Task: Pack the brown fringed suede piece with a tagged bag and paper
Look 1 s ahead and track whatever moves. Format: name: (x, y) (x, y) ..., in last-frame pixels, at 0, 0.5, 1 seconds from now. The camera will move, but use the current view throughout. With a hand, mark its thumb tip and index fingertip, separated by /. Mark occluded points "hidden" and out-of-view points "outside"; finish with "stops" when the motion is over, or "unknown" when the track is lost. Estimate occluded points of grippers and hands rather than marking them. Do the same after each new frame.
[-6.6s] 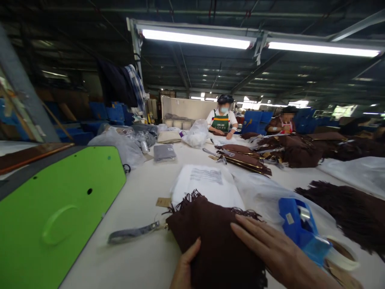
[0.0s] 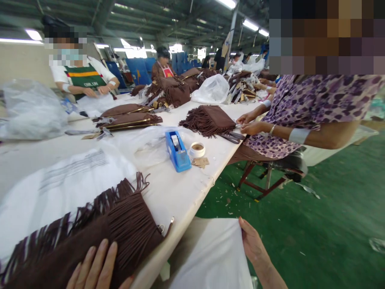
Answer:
right hand: (238, 219)/(237, 221) (245, 225)/(245, 228) (238, 226)/(239, 229)

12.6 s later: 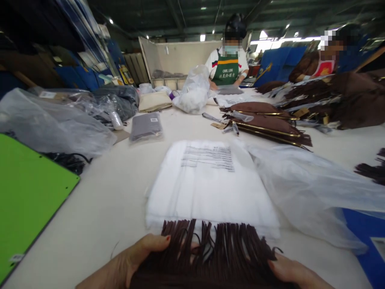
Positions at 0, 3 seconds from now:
brown fringed suede piece: (211, 261) outside
left hand: (172, 240)/(189, 250) outside
right hand: (268, 263)/(239, 259) outside

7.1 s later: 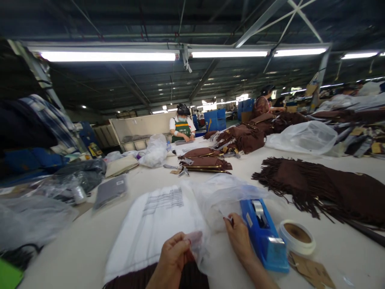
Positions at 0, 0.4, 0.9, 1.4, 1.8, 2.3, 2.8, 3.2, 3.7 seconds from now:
small clear plastic bag: (197, 245) (159, 285) outside outside outside outside outside outside outside
left hand: (190, 238)/(187, 247) (134, 276)/(135, 272) outside outside outside outside unknown
right hand: (226, 217)/(226, 219) (209, 251)/(209, 239) outside/(164, 267) (164, 281)/(164, 261) outside outside outside outside outside

